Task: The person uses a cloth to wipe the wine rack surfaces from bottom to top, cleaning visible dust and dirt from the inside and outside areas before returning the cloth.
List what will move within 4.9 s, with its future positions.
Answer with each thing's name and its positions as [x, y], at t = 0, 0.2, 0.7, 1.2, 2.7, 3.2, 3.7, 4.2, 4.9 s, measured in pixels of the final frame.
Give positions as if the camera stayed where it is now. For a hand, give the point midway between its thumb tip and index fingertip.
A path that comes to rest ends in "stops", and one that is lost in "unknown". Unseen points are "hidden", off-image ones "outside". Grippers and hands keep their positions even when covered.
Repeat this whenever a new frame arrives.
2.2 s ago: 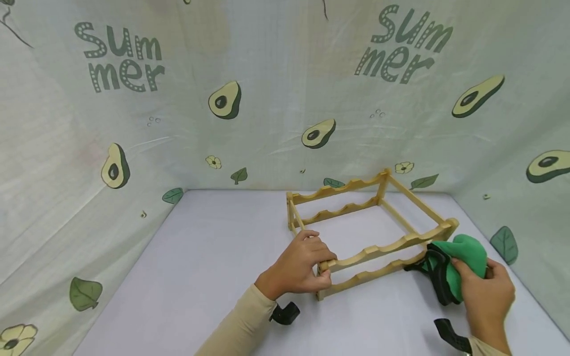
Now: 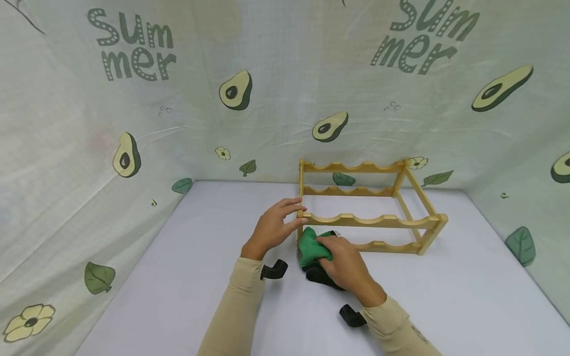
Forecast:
green and black cloth: [316, 255] [312, 256] [303, 256] [306, 256] [398, 257] [411, 258] [418, 263] [423, 262] [435, 254]
right hand: [320, 251] [313, 253] [306, 252] [315, 252] [412, 254] [427, 256] [435, 261] [440, 259] [454, 247]

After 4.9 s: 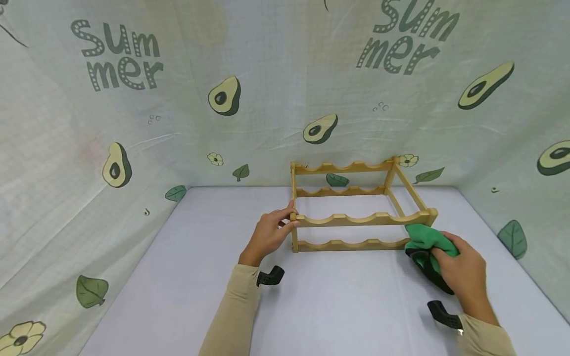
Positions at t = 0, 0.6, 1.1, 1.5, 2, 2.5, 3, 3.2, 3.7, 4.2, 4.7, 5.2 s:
green and black cloth: [428, 251] [437, 253] [439, 244] [430, 238] [398, 230] [380, 230] [347, 230] [336, 230] [308, 230] [294, 232] [301, 245] [317, 258]
left hand: [301, 221] [301, 220] [301, 222] [302, 222] [300, 223] [300, 225] [301, 224] [301, 222] [295, 218] [288, 218] [295, 214] [303, 220]
right hand: [446, 244] [450, 244] [451, 238] [441, 233] [411, 224] [392, 225] [359, 222] [346, 223] [317, 224] [301, 230] [306, 244] [322, 256]

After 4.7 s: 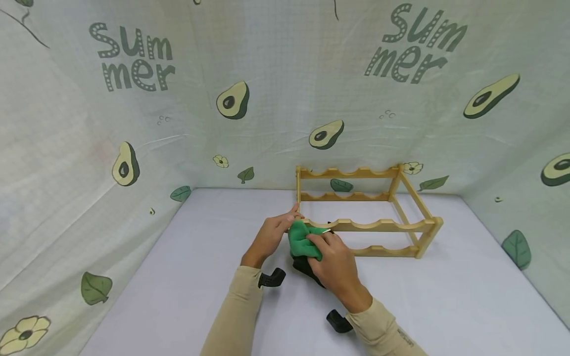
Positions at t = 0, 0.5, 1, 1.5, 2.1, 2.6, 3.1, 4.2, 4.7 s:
wooden wine rack: [362, 210] [362, 210] [363, 210] [357, 211] [356, 211] [356, 211] [349, 212] [342, 210] [337, 212]
green and black cloth: [305, 248] [321, 262] [354, 262] [376, 261] [406, 262] [431, 264] [448, 269] [447, 274] [446, 275]
left hand: [301, 217] [308, 223] [307, 224] [299, 220] [299, 218] [296, 218] [283, 213] [410, 236] [407, 246]
right hand: [311, 247] [327, 260] [361, 255] [387, 255] [418, 254] [443, 257] [464, 265] [462, 269] [461, 270]

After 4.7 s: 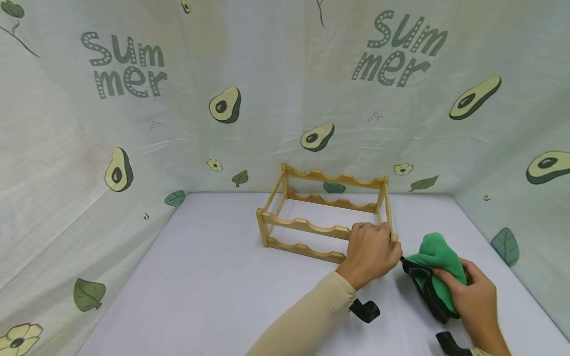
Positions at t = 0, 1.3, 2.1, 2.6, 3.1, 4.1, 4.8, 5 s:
wooden wine rack: [328, 213] [363, 233] [342, 225] [335, 223] stops
green and black cloth: [435, 273] [440, 296] [333, 304] [295, 295] [301, 292] [342, 287] [381, 289] [389, 287]
left hand: [396, 246] [372, 294] [316, 263] [302, 251] stops
right hand: [449, 267] [457, 292] [340, 304] [301, 291] [309, 288] [352, 286] [396, 289] [406, 284]

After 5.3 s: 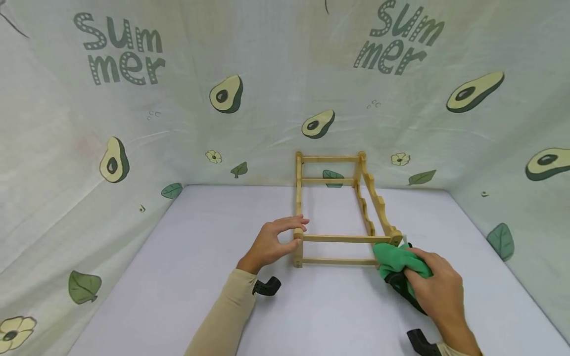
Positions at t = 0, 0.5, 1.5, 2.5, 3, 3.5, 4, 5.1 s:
green and black cloth: [400, 268] [404, 261] [346, 249] [306, 250] [307, 264] [320, 277] [373, 274] [444, 232]
left hand: [305, 239] [304, 238] [303, 234] [298, 227] [305, 229] [310, 234] [311, 230] [298, 218]
right hand: [416, 261] [421, 252] [358, 243] [316, 247] [314, 263] [327, 272] [382, 265] [461, 229]

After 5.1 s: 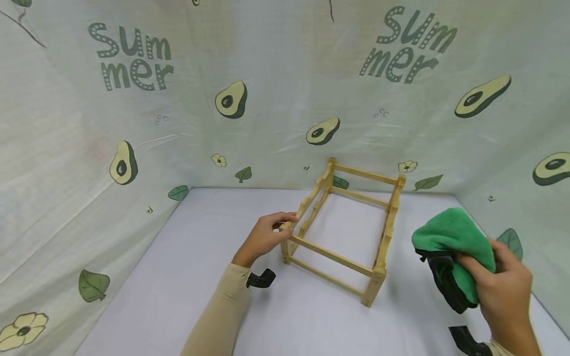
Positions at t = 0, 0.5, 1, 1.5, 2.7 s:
wooden wine rack: [346, 225] [333, 225] [334, 226] [334, 227] [363, 222]
green and black cloth: [452, 252] [445, 255] [447, 255] [447, 256] [470, 253]
left hand: [297, 227] [277, 214] [320, 240] [358, 276] [322, 259]
right hand: [471, 249] [463, 251] [463, 251] [463, 251] [490, 251]

